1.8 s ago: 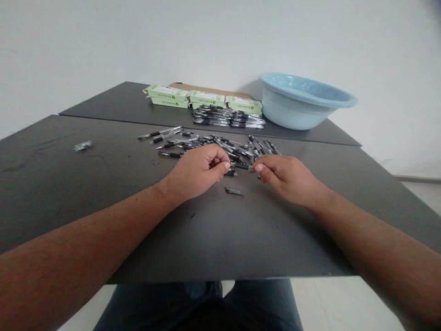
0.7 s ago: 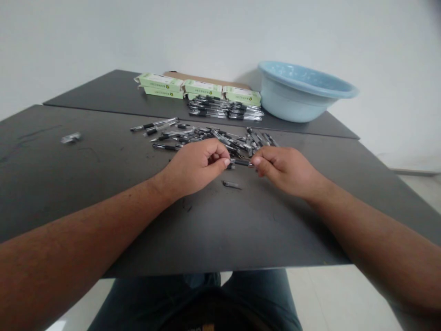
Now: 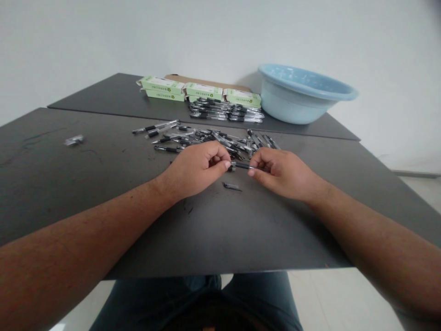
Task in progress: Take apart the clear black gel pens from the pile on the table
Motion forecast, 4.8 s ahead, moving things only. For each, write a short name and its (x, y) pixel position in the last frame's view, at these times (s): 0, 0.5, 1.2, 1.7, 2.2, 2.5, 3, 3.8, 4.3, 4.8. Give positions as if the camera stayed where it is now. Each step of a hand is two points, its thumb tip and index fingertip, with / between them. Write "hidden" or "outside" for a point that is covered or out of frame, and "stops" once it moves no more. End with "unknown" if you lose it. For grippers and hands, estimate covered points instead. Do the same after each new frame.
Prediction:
clear black gel pen: (247, 166) (246, 165) (246, 168) (246, 168) (246, 169) (245, 170) (246, 168) (261, 166) (262, 160) (264, 158)
left hand: (228, 165)/(227, 166) (227, 164)/(226, 164) (229, 165)/(227, 167) (228, 166)/(227, 167) (228, 167)/(227, 168) (228, 167)/(227, 168) (229, 168)/(230, 164) (228, 168)/(230, 156) (229, 167)/(231, 157) (246, 174)/(244, 180)
right hand: (250, 172)/(252, 170) (252, 168)/(250, 172) (249, 172)/(252, 174) (249, 172)/(251, 174) (249, 174)/(251, 174) (248, 174)/(251, 177) (250, 173)/(248, 175) (259, 174)/(260, 170) (258, 170)/(252, 166) (244, 176)/(241, 167)

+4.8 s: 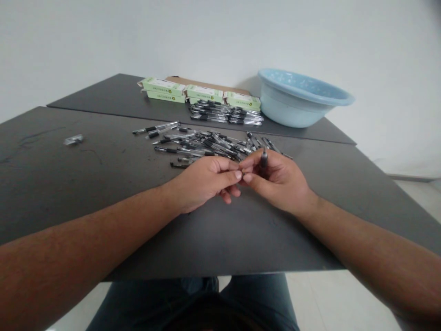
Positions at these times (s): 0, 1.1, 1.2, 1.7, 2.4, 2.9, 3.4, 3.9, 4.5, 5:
clear black gel pen: (264, 161) (257, 161) (257, 162) (256, 166) (253, 168) (253, 171) (253, 170) (250, 168) (252, 171) (248, 170)
small metal pen tip: (240, 169) (230, 157) (230, 157) (234, 162) (235, 166) stops
left hand: (246, 177)/(244, 182) (231, 158)/(227, 156) (231, 158)/(228, 157) (232, 165)/(229, 163) (231, 168)/(231, 166) (231, 169)/(232, 168) stops
right hand: (244, 178)/(241, 170) (258, 166)/(250, 157) (257, 167)/(249, 159) (256, 170)/(246, 162) (254, 171)/(243, 165) (254, 176)/(251, 168) (254, 175)/(251, 168) (254, 172)/(253, 171) (252, 176)/(251, 171) (253, 174)/(252, 174)

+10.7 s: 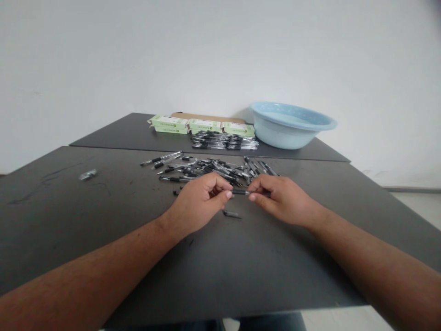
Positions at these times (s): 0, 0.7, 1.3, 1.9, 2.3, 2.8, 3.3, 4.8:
clear black gel pen: (247, 192) (247, 192) (247, 191) (247, 191) (246, 193) (259, 175) (259, 180) (261, 187)
clear pen cap: (232, 213) (232, 213) (232, 213) (232, 213) (232, 213) (234, 215) (236, 202) (233, 189)
left hand: (230, 193)/(229, 192) (230, 193)/(228, 191) (231, 193)/(228, 190) (230, 193)/(229, 190) (231, 194)/(229, 192) (231, 215)/(236, 208) (229, 202)/(232, 200) (226, 190)/(228, 187)
right hand: (252, 198)/(250, 195) (252, 196)/(248, 192) (251, 196)/(249, 194) (252, 196)/(248, 196) (251, 198)/(248, 196) (262, 178)/(262, 181) (261, 183)/(260, 183) (264, 191)/(261, 191)

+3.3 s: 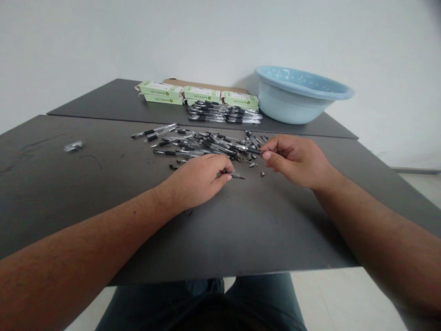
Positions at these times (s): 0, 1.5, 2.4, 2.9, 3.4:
clear black gel pen: (261, 154) (263, 161) (258, 164) (255, 165) (254, 167)
clear pen cap: (236, 176) (233, 161) (237, 165) stops
left hand: (228, 176)/(231, 174) (225, 163)/(227, 161) (228, 168)/(232, 165) stops
right hand: (264, 156)/(262, 157) (266, 164)/(263, 165) (263, 168)/(259, 168) (261, 170)/(258, 170) (261, 171)/(258, 172)

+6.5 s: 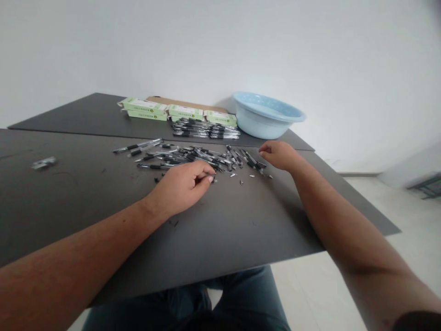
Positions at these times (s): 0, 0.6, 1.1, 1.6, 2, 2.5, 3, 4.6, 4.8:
clear pen barrel with black grip: hidden (260, 165) (261, 161) (280, 143) (282, 140) (271, 167) (266, 168) (254, 151) (253, 152)
right hand: (262, 155)/(260, 154) (260, 166)/(258, 165) (264, 164)/(261, 162) (276, 147)/(280, 152) (272, 150)/(271, 148) (266, 169)/(261, 165) (263, 171)/(259, 166) (251, 155)/(248, 151) (250, 157)/(248, 152)

